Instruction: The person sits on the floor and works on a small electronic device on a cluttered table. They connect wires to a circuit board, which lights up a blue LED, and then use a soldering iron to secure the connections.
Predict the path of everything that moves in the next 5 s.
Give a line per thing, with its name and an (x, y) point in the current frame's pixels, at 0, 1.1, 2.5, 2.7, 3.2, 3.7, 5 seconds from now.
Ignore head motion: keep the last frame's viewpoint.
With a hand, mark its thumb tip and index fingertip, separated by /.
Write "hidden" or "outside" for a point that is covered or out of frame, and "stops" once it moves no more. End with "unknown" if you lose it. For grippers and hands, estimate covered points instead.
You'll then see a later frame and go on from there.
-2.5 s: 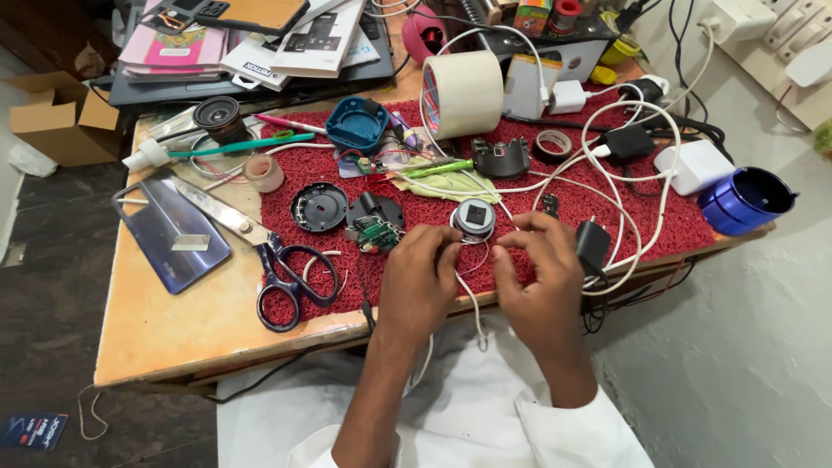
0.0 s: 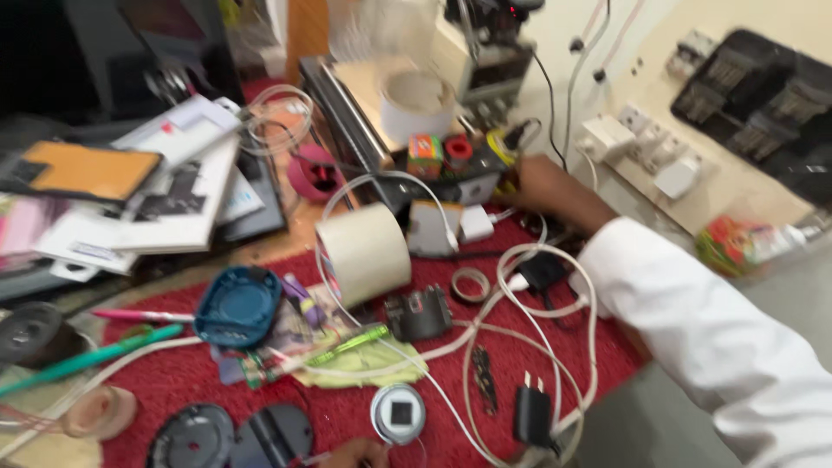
black soldering iron: hidden hidden outside (673, 231) (546, 348) (524, 360) (482, 462)
round yellow flux tin: (508, 183) (468, 329) stops
thin white wire: hidden (379, 440) hidden hidden outside outside outside
right hand: (492, 202)/(503, 188) (503, 219)/(523, 218) outside (701, 192)/(674, 190) (546, 355)/(539, 337) (525, 367)/(519, 349) outside/(494, 450)

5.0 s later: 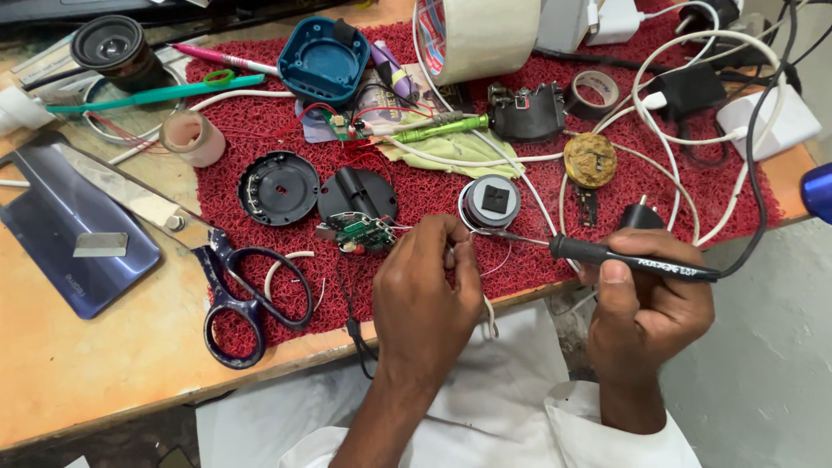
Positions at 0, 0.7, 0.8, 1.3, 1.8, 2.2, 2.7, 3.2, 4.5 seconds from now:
left hand: (464, 244)/(457, 238) (464, 241)/(455, 238) (464, 240)/(456, 238) (464, 240)/(455, 236) (463, 239)/(455, 235) (464, 242)/(456, 236) (464, 243)/(456, 238) (466, 240)/(456, 233) (463, 236)/(457, 176)

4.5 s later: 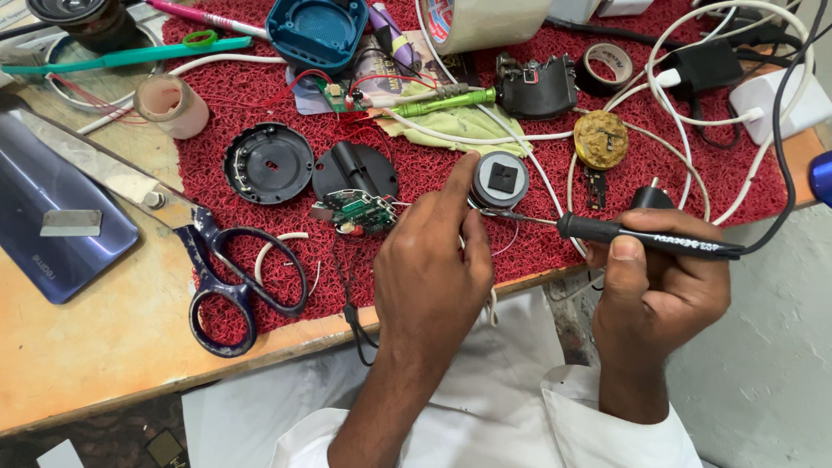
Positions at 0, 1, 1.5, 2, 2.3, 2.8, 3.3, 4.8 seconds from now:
left hand: (469, 218)/(465, 153) (469, 218)/(466, 163) (469, 217)/(466, 164) (467, 215)/(467, 163) (468, 215)/(468, 163) (470, 215)/(468, 163) (471, 214)/(468, 160) (474, 209)/(465, 182)

